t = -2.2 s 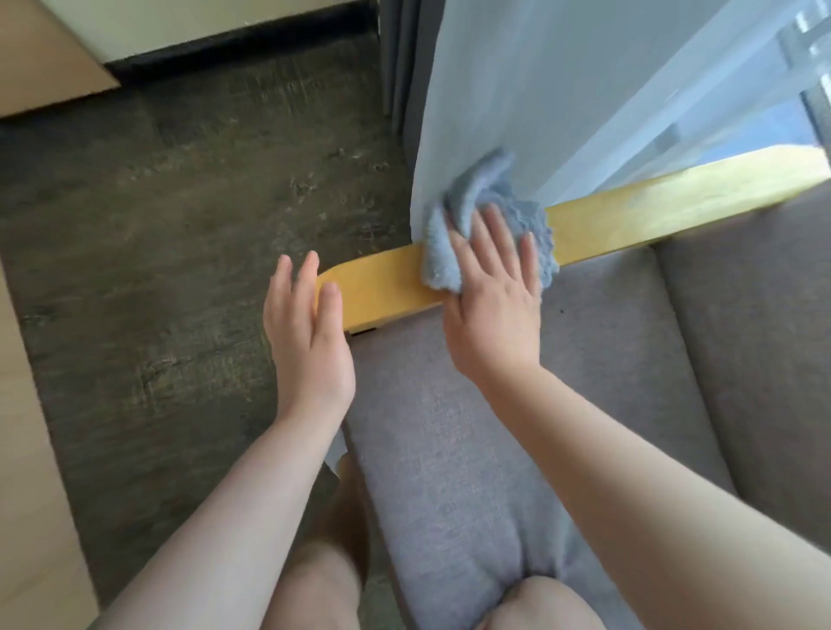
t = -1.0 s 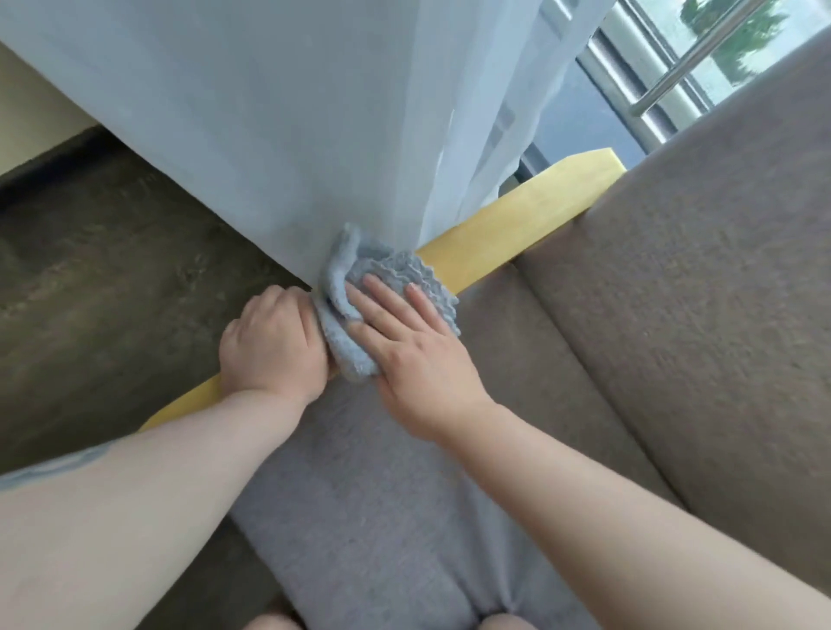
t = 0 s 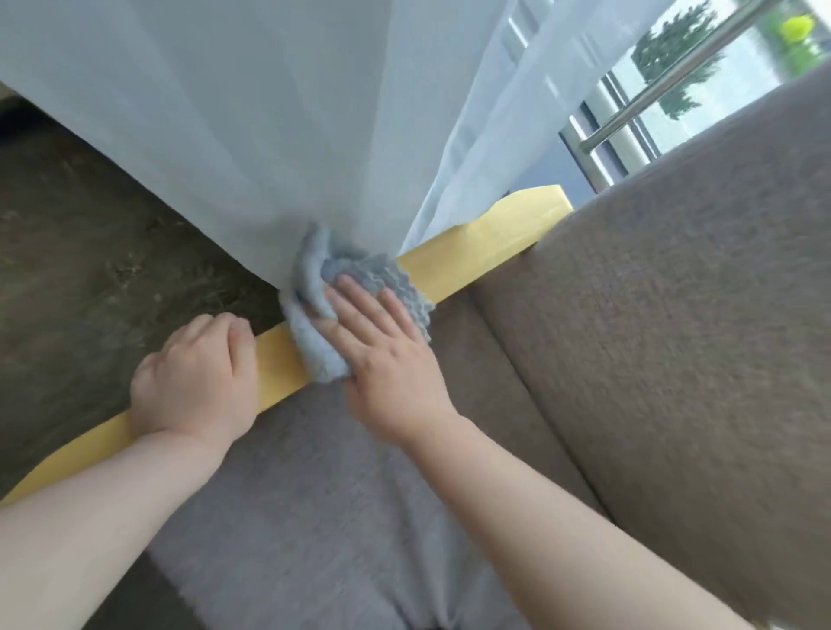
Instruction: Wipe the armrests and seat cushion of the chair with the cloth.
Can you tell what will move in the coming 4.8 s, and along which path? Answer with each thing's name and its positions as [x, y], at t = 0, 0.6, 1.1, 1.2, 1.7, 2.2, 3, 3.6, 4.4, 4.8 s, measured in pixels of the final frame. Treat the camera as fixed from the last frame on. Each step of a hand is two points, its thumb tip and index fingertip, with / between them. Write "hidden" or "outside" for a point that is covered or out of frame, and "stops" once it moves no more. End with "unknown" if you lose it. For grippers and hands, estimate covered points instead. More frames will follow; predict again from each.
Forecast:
light blue cloth: [348, 296] [491, 234] [525, 220] [529, 212] [519, 230] [227, 390] [146, 387] [230, 344] [114, 457] [170, 418]
left hand: [227, 326]/[239, 352] [298, 366]/[321, 314] [299, 359]/[318, 312] [298, 358]/[319, 311] [295, 353]/[319, 308] [123, 450]/[93, 387] [94, 458]/[70, 401] [101, 453]/[76, 395] outside/[94, 424] [88, 382]/[179, 403]
right hand: [356, 356]/[325, 310] [435, 265]/[476, 217] [457, 218]/[519, 192] [470, 219]/[528, 187] [472, 267]/[507, 218] [221, 479]/[197, 420] [116, 448]/[134, 405] [179, 410]/[192, 352] [87, 595]/[59, 532] [73, 534]/[91, 471]

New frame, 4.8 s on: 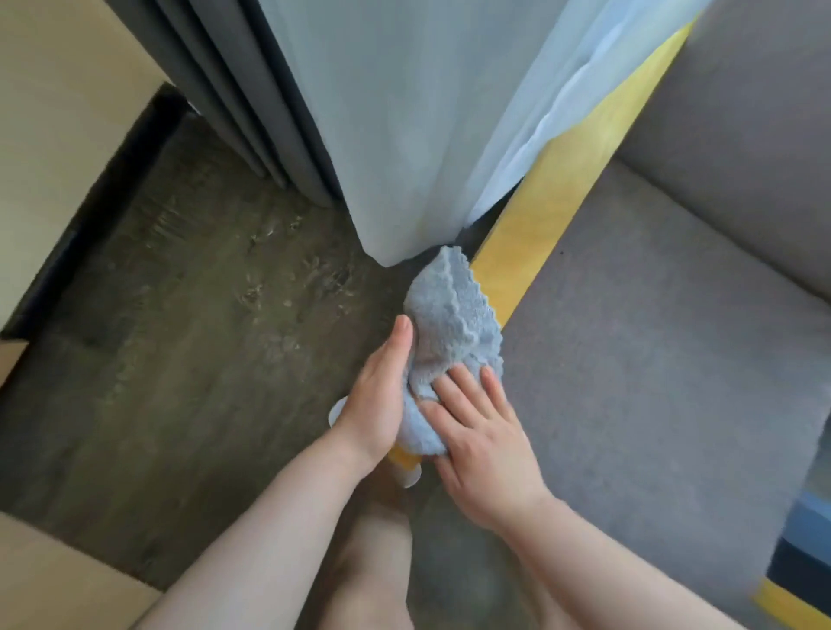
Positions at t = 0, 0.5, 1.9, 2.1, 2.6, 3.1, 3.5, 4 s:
light blue cloth: [448, 338] [516, 310] [586, 125] [592, 87] outside [655, 5] [645, 29] [643, 113]
left hand: [420, 312]/[454, 321] [480, 287]/[468, 248] [579, 184]/[569, 128] [582, 185]/[556, 160] [565, 192]/[554, 153] [565, 191]/[555, 151] [564, 190]/[554, 150] [585, 191]/[562, 148]
right hand: [435, 441]/[418, 396] [491, 341]/[515, 307] [586, 201]/[559, 161] [566, 169]/[551, 133] outside [611, 15]/outside [602, 50]/[638, 6] [600, 163]/[604, 140]

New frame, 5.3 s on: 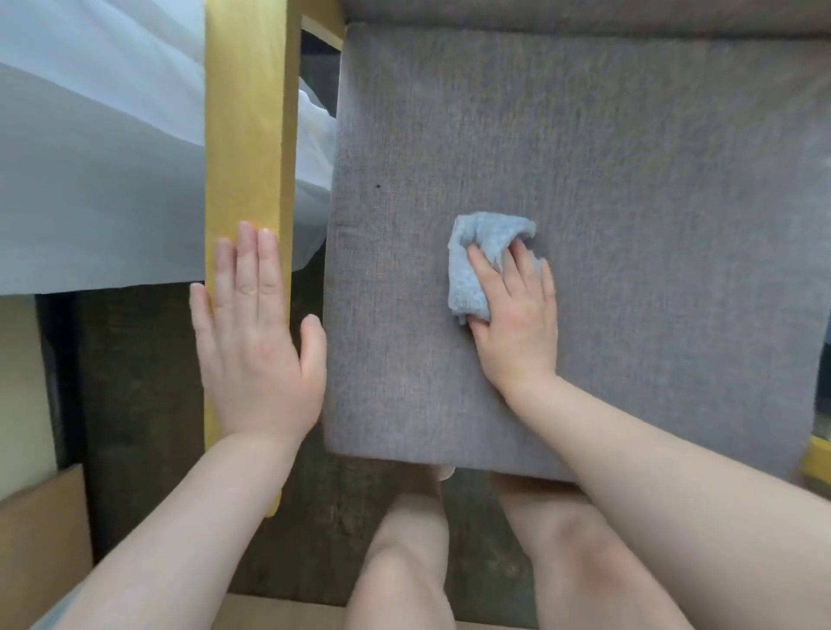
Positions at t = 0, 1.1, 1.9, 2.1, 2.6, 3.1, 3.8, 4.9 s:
light blue cloth: [483, 255] [632, 414] [749, 372] [561, 385] [608, 365] [570, 199] [449, 81] [526, 101]
left hand: [304, 310]/[253, 234] [432, 395]/[394, 346] [528, 381]/[508, 329] [518, 382]/[503, 327] [408, 319]/[393, 271] [409, 292]/[377, 254] [326, 251]/[301, 244] [416, 204]/[372, 149]
right hand: [472, 303]/[478, 245] [599, 447]/[625, 411] [699, 411]/[737, 370] [584, 444]/[560, 394] [615, 422]/[603, 366] [506, 272]/[530, 216] [452, 176]/[448, 116] [544, 167]/[541, 117]

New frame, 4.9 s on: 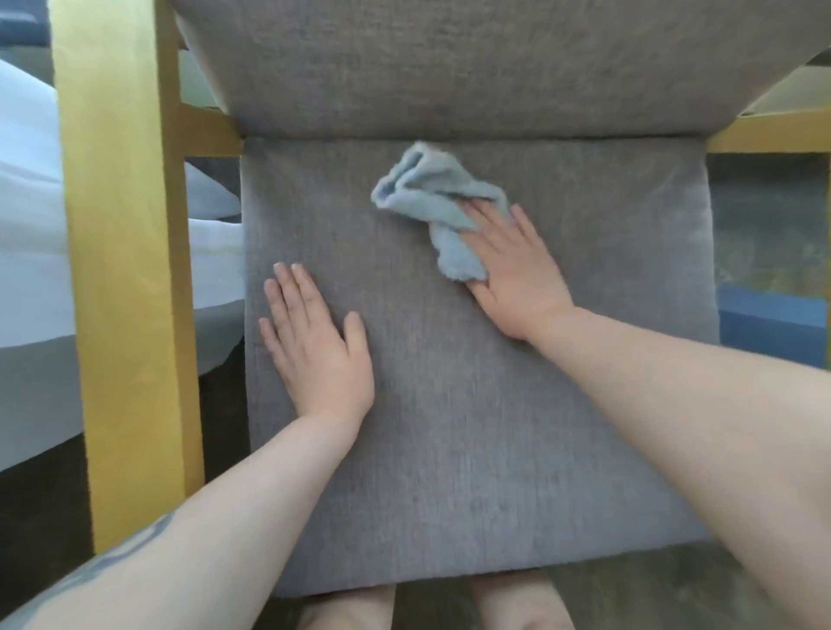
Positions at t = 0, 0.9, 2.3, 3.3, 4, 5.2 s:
light blue cloth: [436, 203] [635, 144] [627, 252] [710, 432] [537, 424] [661, 235]
left hand: [342, 311]/[287, 263] [437, 291]/[424, 234] [532, 322]/[527, 260] [508, 377]/[504, 320] [369, 429]/[326, 383] [510, 257]/[512, 143]
right hand: [462, 262]/[453, 214] [589, 204]/[622, 163] [598, 327]/[611, 282] [606, 424]/[664, 407] [529, 490]/[528, 449] [679, 291]/[633, 242]

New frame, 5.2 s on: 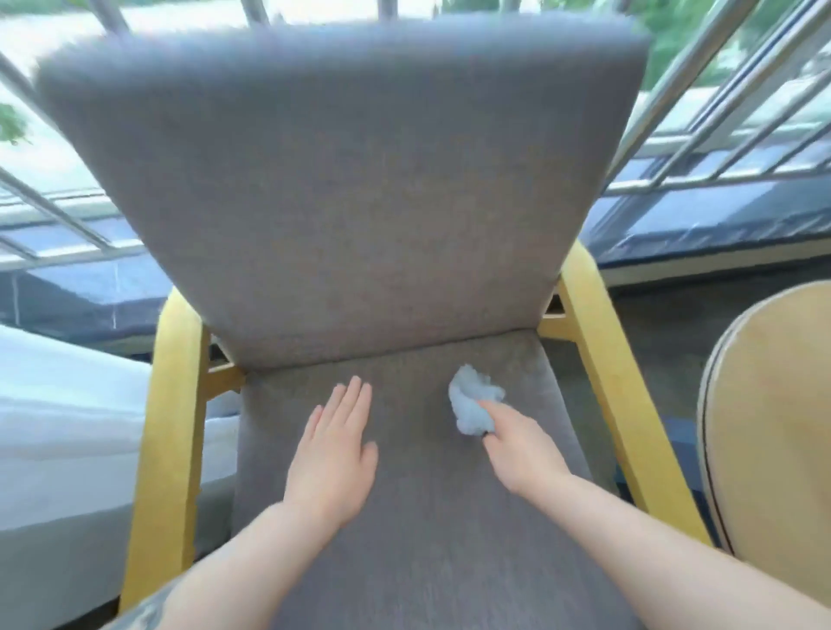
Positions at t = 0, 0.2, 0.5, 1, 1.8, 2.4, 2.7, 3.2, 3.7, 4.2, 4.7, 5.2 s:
light blue cloth: [473, 399] [440, 281] outside [221, 16] [163, 29] outside outside outside [631, 107] [643, 83] [599, 170] [637, 72]
left hand: [371, 428]/[363, 370] [313, 285]/[306, 209] [69, 30]/outside [113, 108]/[121, 55] [53, 87]/[22, 42] [207, 76]/[192, 7] [375, 63]/[381, 4] [548, 48]/[563, 14] [623, 50]/[649, 15] [619, 52]/[642, 19] [618, 50]/[643, 17] [610, 77]/[658, 39]
right hand: [489, 432]/[460, 405] [462, 314]/[431, 280] outside [260, 121]/[210, 41] [186, 99]/[152, 29] [232, 87]/[245, 47] [432, 69]/[452, 28] [581, 46]/outside [631, 110]/[598, 131] [637, 100]/[610, 124] [601, 168]/[583, 185] [619, 91]/[601, 104]

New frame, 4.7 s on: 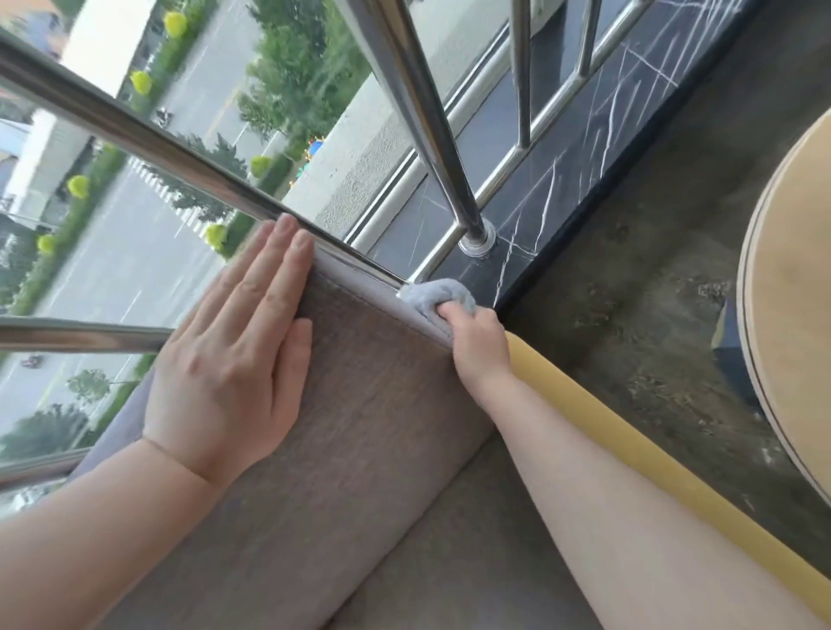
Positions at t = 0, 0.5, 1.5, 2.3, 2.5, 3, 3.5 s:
light blue cloth: [435, 299] [360, 236] [368, 262] [458, 330] [512, 402] [102, 502] [99, 569]
left hand: [297, 307]/[290, 234] [322, 326]/[328, 244] [320, 323]/[325, 243] [305, 472]/[283, 429] [299, 526]/[272, 499] outside outside
right hand: [435, 295]/[432, 330] [361, 271]/[357, 306] [369, 289]/[342, 286] [390, 407]/[424, 359] [438, 419]/[470, 387] [195, 537]/[145, 513] [191, 608]/[131, 605]

